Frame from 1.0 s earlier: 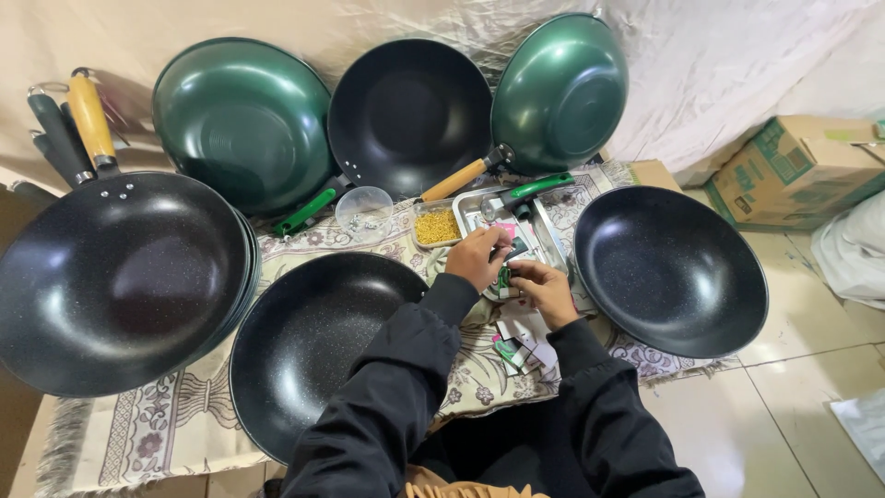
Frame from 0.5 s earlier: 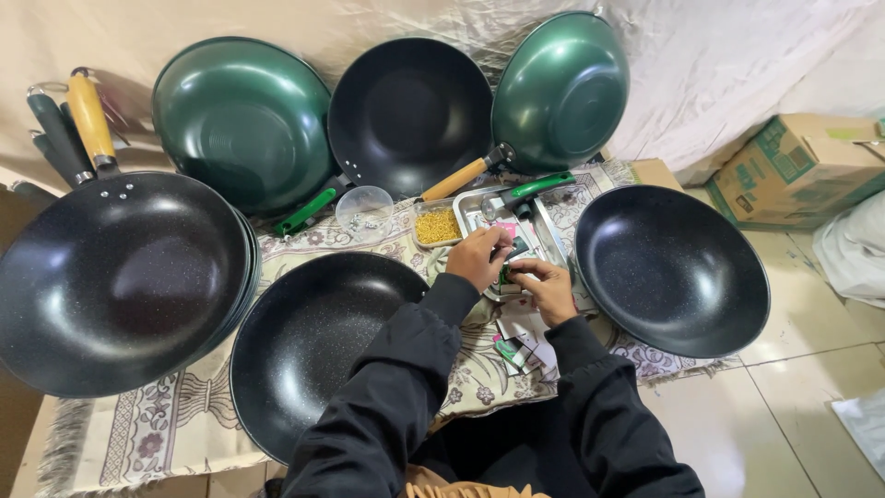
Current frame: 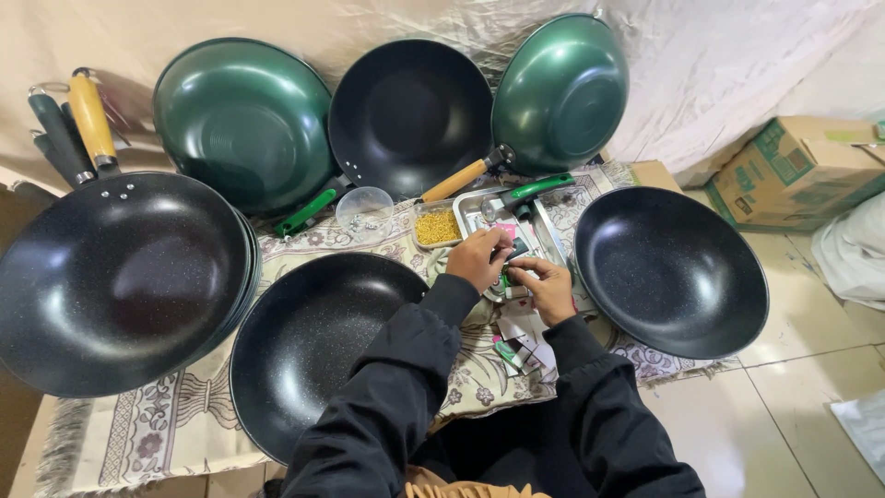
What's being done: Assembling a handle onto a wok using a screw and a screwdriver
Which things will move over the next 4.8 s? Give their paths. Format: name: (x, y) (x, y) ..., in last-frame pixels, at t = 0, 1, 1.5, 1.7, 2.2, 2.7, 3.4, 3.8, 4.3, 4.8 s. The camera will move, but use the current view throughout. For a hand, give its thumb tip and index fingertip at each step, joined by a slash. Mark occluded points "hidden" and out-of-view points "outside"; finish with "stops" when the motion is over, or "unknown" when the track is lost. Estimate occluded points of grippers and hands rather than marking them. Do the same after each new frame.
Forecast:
small green plastic handle piece: (507, 277) (518, 264) (514, 263) (514, 264) (512, 266) (514, 264) (520, 260) (511, 261) (519, 264) hidden
right hand: (509, 269)/(512, 258) (518, 256)/(521, 250) (518, 254)/(521, 251) (518, 253)/(521, 252) (516, 254)/(518, 252) (516, 258)/(534, 246) (511, 260)/(522, 247) (512, 258)/(520, 252) (518, 255)/(521, 252) (515, 263)/(523, 265)

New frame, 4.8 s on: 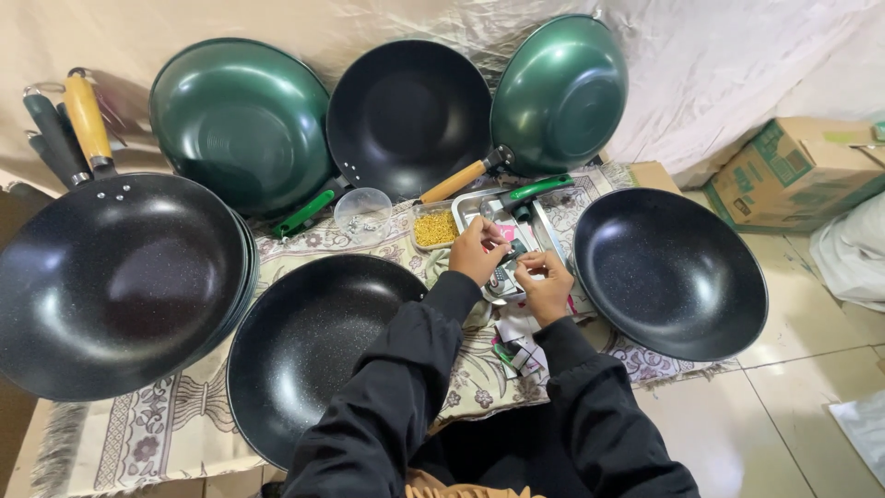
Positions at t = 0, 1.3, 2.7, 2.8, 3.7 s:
small metal screw: (501, 245) (511, 249) (510, 251) (511, 251) (521, 250)
left hand: (509, 249)/(495, 237) (513, 253)/(498, 240) (510, 255)/(502, 248) (509, 251)/(503, 251) (513, 248)/(507, 260)

